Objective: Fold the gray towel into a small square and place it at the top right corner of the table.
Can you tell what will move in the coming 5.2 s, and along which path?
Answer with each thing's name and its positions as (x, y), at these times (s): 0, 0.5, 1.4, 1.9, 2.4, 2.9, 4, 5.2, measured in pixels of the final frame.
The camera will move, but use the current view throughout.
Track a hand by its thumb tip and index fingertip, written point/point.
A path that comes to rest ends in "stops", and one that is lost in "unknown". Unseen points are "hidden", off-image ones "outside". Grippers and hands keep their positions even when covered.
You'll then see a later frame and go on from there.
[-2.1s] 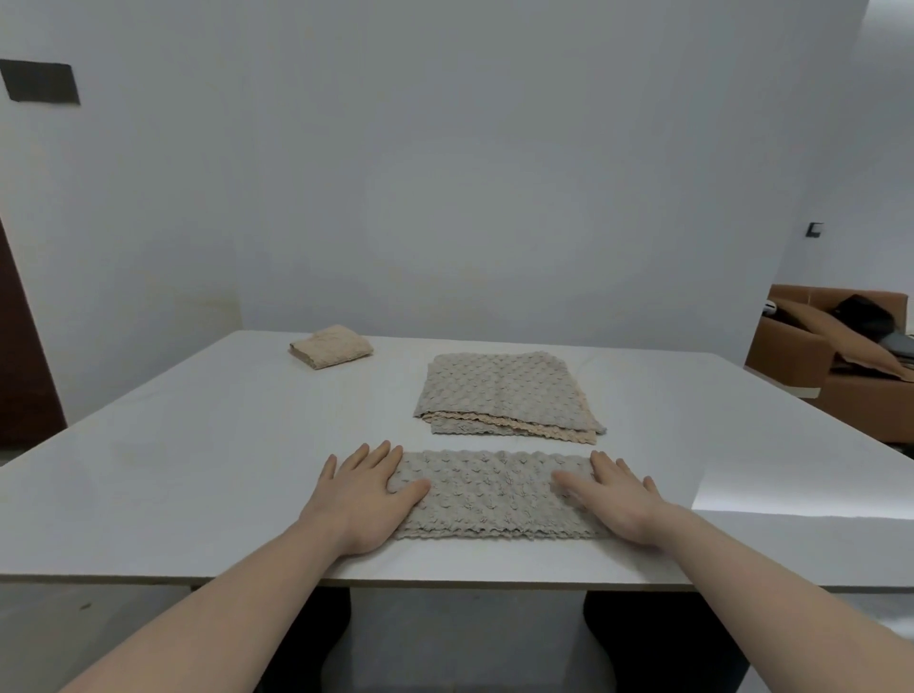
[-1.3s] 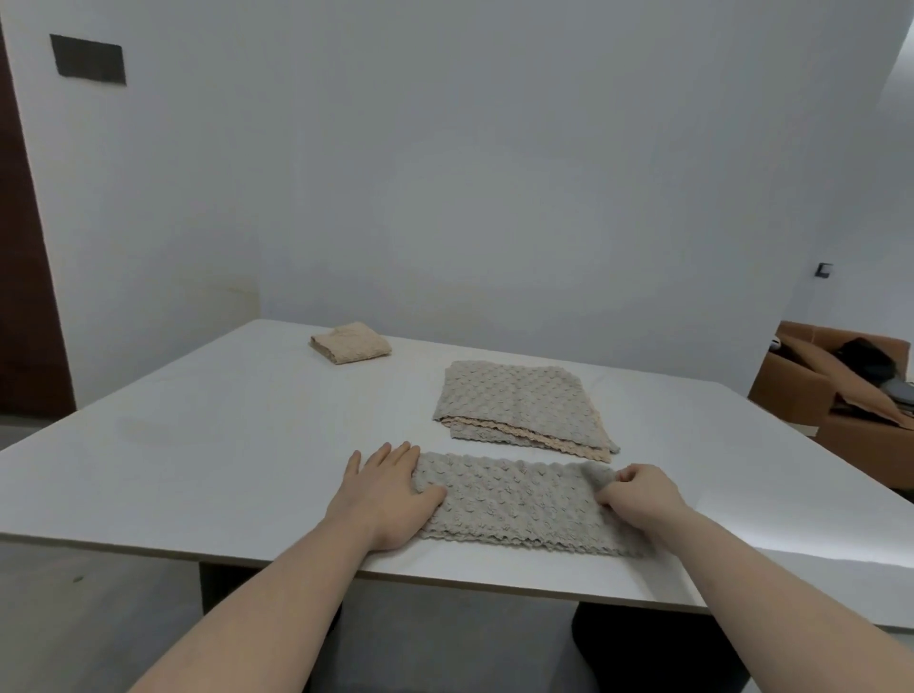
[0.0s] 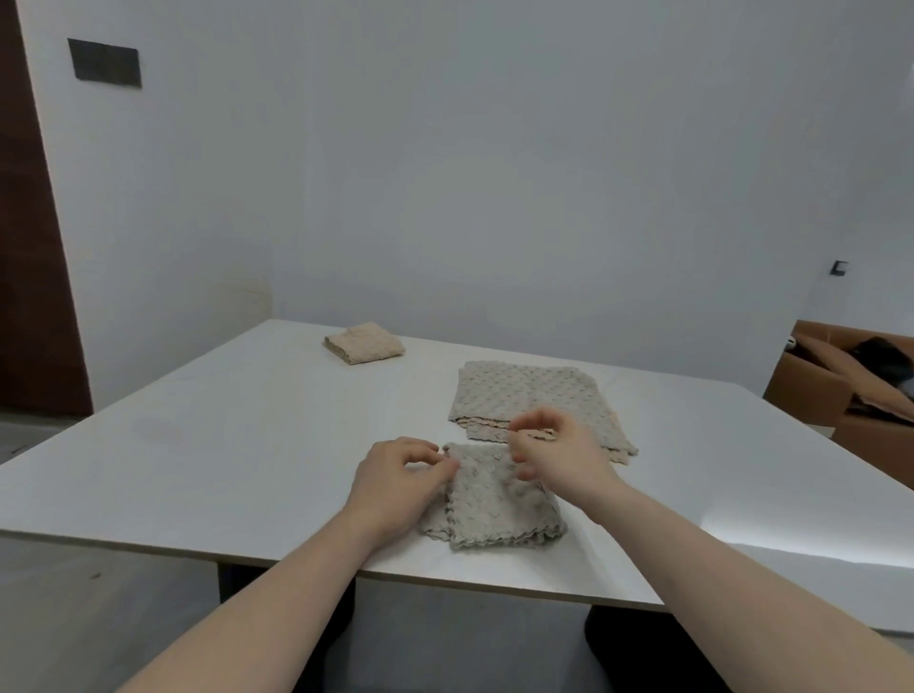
gray textured towel: (493, 497) (476, 492) (475, 490) (486, 494) (489, 497) (483, 495) (537, 395) (789, 324)
left hand: (457, 456)/(453, 467) (445, 460)/(435, 476) (440, 458)/(423, 486) (472, 487)/(470, 451) (479, 493)/(452, 447) (446, 483)/(424, 451) (487, 414)/(479, 420) (767, 342)/(773, 346)
right hand: (512, 435)/(511, 429) (504, 475)/(500, 450) (501, 487)/(513, 454) (506, 481)/(516, 438) (502, 504)/(517, 465) (510, 508)/(532, 467) (591, 417)/(574, 404) (837, 336)/(810, 325)

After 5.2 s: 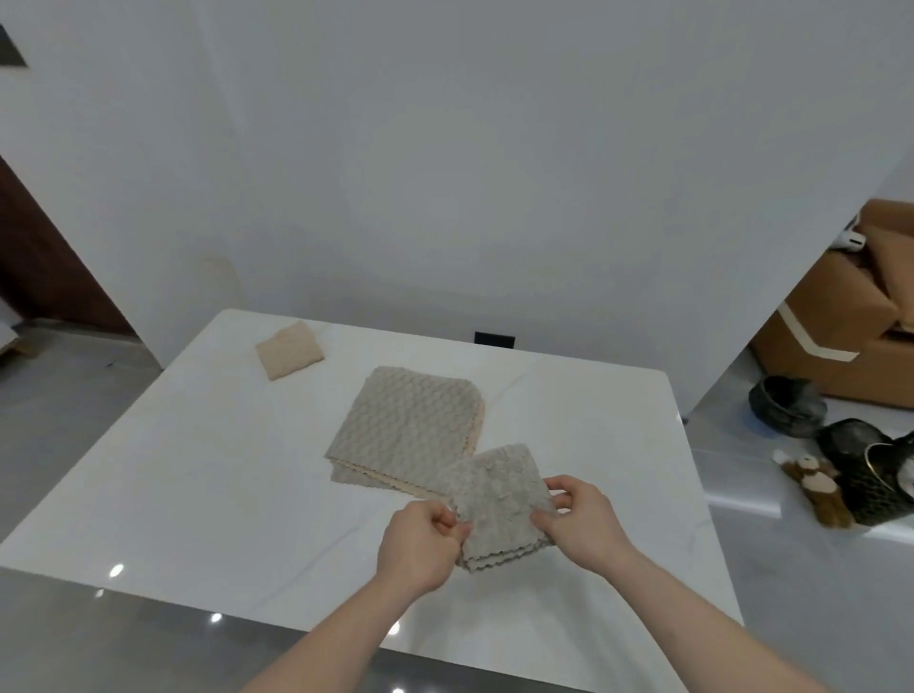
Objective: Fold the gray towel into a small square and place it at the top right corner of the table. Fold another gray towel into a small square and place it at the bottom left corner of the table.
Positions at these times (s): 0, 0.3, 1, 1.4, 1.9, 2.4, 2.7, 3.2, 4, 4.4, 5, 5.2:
gray textured towel: (498, 504) (539, 481) (643, 459) (661, 435) (658, 400) (640, 411) (635, 416) (643, 422) stops
left hand: (467, 523)/(457, 538) (517, 498)/(504, 514) (634, 478)/(631, 498) (644, 454)/(653, 467) (649, 417)/(654, 430) (657, 425)/(621, 404) (654, 431)/(617, 408) (618, 465)/(604, 421) (555, 529)/(541, 477) (506, 561)/(492, 503) (326, 555)/(337, 499) (324, 565)/(340, 507)
right hand: (538, 518)/(533, 495) (579, 492)/(574, 474) (673, 457)/(667, 446) (687, 435)/(682, 425) (682, 394)/(673, 385) (652, 423)/(641, 392) (647, 424)/(639, 398) (662, 427)/(649, 400) (657, 484)/(633, 443) (625, 522)/(600, 475) (487, 541)/(487, 489) (483, 540)/(484, 488)

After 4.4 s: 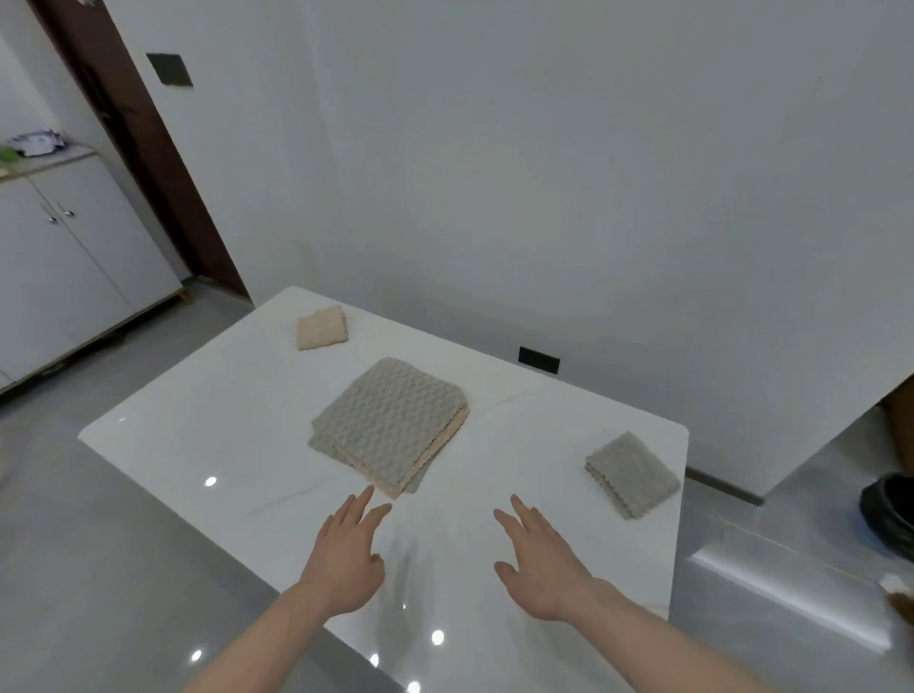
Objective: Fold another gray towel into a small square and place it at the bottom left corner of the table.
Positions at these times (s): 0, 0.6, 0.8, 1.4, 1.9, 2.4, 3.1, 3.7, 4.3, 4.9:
left hand: (369, 552)/(383, 497) (234, 495)/(265, 454) (227, 502)/(262, 460) (224, 464)/(262, 431) (240, 438)/(279, 420) (297, 427)/(324, 408) (323, 437)/(338, 427) (320, 424)/(328, 426) (306, 416)/(305, 423) (308, 434)/(306, 410)
right hand: (499, 557)/(501, 504) (361, 529)/(387, 484) (354, 526)/(382, 481) (326, 498)/(359, 462) (313, 475)/(349, 449) (354, 463)/(380, 440) (363, 470)/(377, 453) (374, 475)/(379, 460) (375, 471)/(373, 464) (378, 482)/(368, 475)

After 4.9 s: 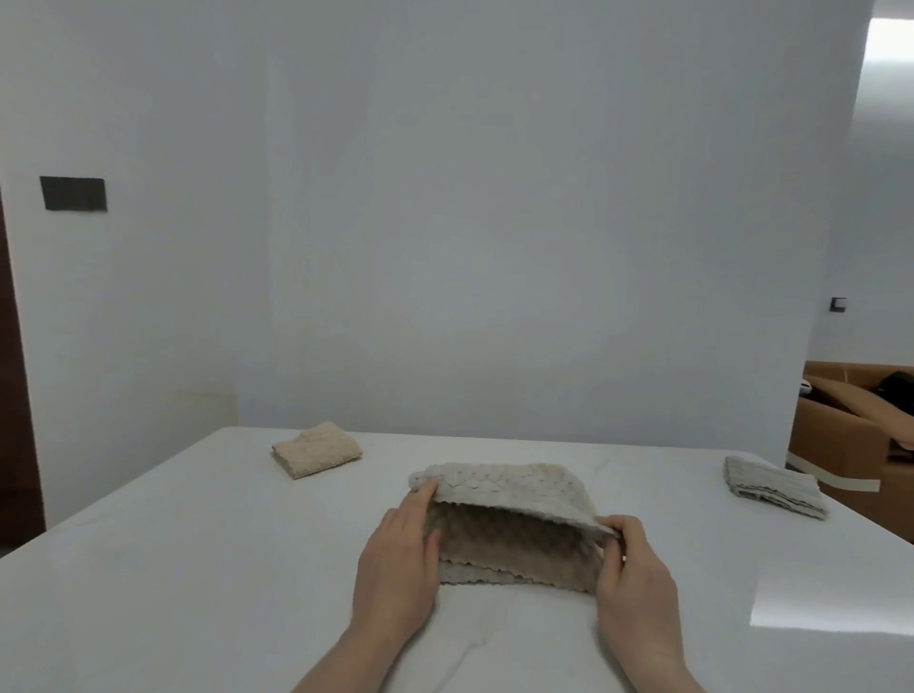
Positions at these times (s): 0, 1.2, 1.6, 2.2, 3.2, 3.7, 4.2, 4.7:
gray textured towel: (507, 494) (517, 603) (514, 575) outside (506, 666) (509, 686) (508, 685) outside
left hand: (436, 531)/(432, 481) (395, 673)/(414, 623) (355, 455)/(346, 463) (368, 537)/(364, 553) (385, 575)/(399, 585) (362, 661)/(378, 690) (347, 685)/outside (388, 668)/(410, 666)
right hand: (609, 544)/(598, 532) (626, 672)/(608, 660) (696, 463)/(673, 476) (633, 540)/(635, 556) (657, 645)/(638, 642) outside outside outside

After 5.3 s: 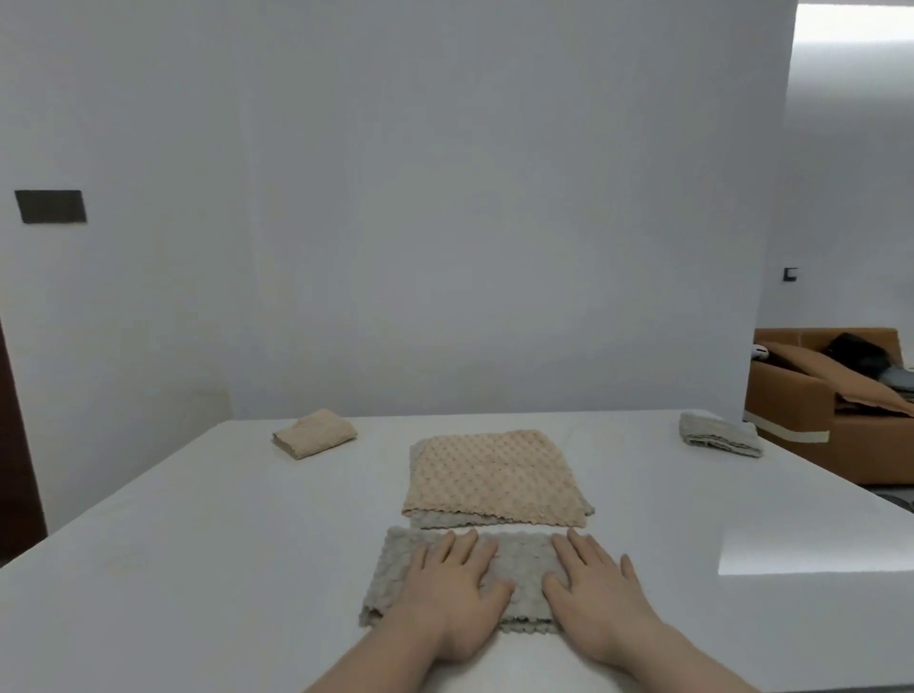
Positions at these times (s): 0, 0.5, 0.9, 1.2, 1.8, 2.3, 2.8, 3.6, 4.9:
gray textured towel: (500, 574) (504, 569) (501, 568) (501, 568) (501, 568) (491, 570) (482, 575) (498, 578) (459, 557)
left hand: (510, 578)/(493, 530) (516, 567)/(480, 517) (516, 566)/(478, 518) (518, 565)/(479, 518) (505, 554)/(477, 504) (402, 546)/(389, 522) (395, 541)/(389, 560) (398, 550)/(410, 526) (414, 546)/(402, 530)
right hand: (550, 567)/(559, 525) (551, 551)/(557, 509) (576, 518)/(582, 498) (570, 533)/(582, 504) (602, 542)/(602, 501) (573, 548)/(571, 536) (557, 545)/(595, 585) (580, 549)/(591, 568) (449, 515)/(455, 480)

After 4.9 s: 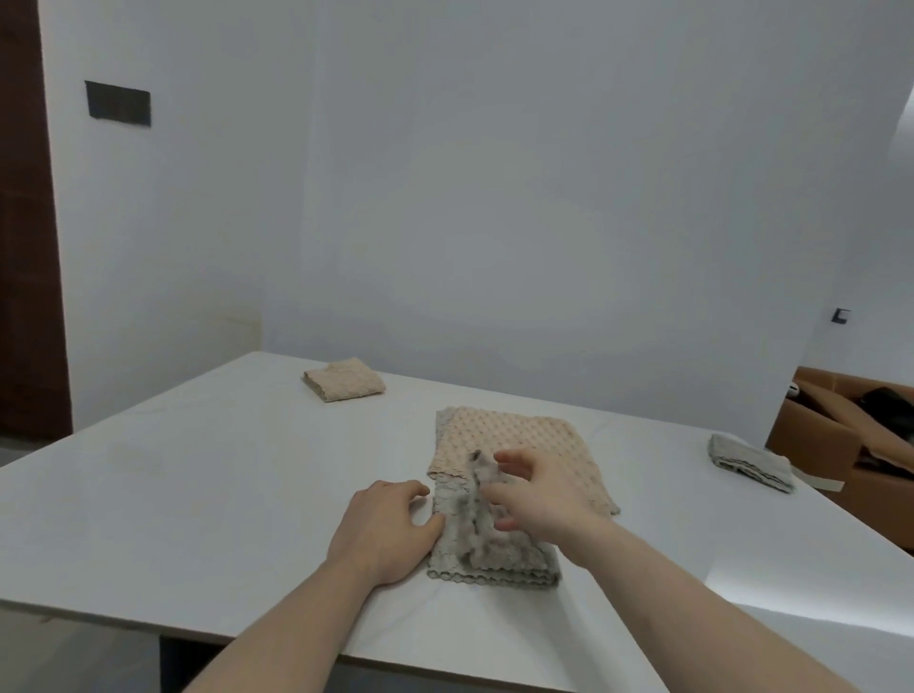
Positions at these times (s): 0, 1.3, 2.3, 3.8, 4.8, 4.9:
gray textured towel: (490, 529) (479, 534) (481, 535) (483, 534) (526, 468) (506, 466)
left hand: (444, 508)/(430, 490) (463, 527)/(463, 488) (459, 532)/(430, 488) (457, 528)/(435, 527) (482, 460)/(469, 440) (457, 457)/(445, 436)
right hand: (487, 485)/(495, 452) (501, 540)/(506, 498) (509, 538)/(542, 514) (524, 548)/(537, 515) (588, 485)/(595, 418) (574, 476)/(578, 405)

